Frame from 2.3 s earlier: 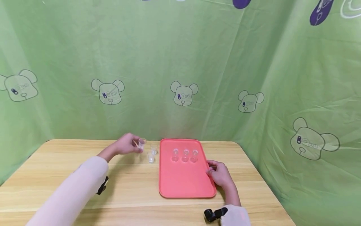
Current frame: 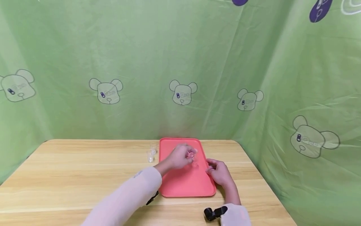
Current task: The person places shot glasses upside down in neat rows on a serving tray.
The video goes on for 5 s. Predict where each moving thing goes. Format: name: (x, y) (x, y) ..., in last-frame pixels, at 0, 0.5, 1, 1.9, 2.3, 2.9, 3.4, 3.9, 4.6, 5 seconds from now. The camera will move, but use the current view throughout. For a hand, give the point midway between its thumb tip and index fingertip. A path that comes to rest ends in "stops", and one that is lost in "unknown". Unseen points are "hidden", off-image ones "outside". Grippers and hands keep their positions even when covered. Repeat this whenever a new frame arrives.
left hand: (203, 155) (204, 157) (204, 159) (202, 155) (190, 153) (166, 156) (162, 154) (161, 153) (165, 155) (164, 156)

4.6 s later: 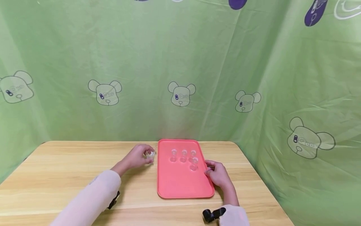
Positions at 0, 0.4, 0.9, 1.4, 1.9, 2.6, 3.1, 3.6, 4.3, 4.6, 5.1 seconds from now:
clear shot glass: (149, 158) (149, 158) (149, 158) (149, 158) (149, 158) (153, 158) (159, 154) (166, 152) (176, 152) (179, 152) (181, 152)
left hand: (163, 156) (163, 158) (161, 161) (161, 161) (161, 162) (165, 159) (170, 155) (176, 153) (185, 152) stops

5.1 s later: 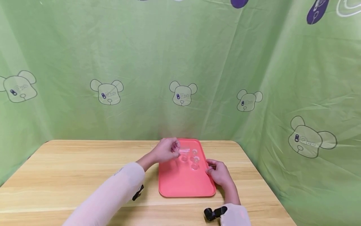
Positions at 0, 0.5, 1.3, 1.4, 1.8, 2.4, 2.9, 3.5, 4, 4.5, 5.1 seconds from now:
clear shot glass: (182, 151) (182, 152) (185, 160) (185, 161) stops
left hand: (187, 150) (191, 150) (196, 157) (197, 157) (197, 159) (197, 158) (192, 154) (178, 147) (169, 143) (167, 144) (166, 147)

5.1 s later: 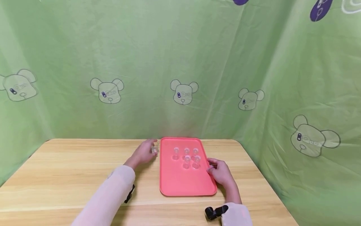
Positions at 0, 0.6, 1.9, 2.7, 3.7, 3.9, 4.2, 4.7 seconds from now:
clear shot glass: (155, 148) (155, 148) (156, 149) (160, 154) (167, 158) (170, 160) (172, 161) (174, 162)
left hand: (166, 146) (165, 145) (168, 148) (172, 154) (180, 156) (181, 158) (183, 159) (186, 159)

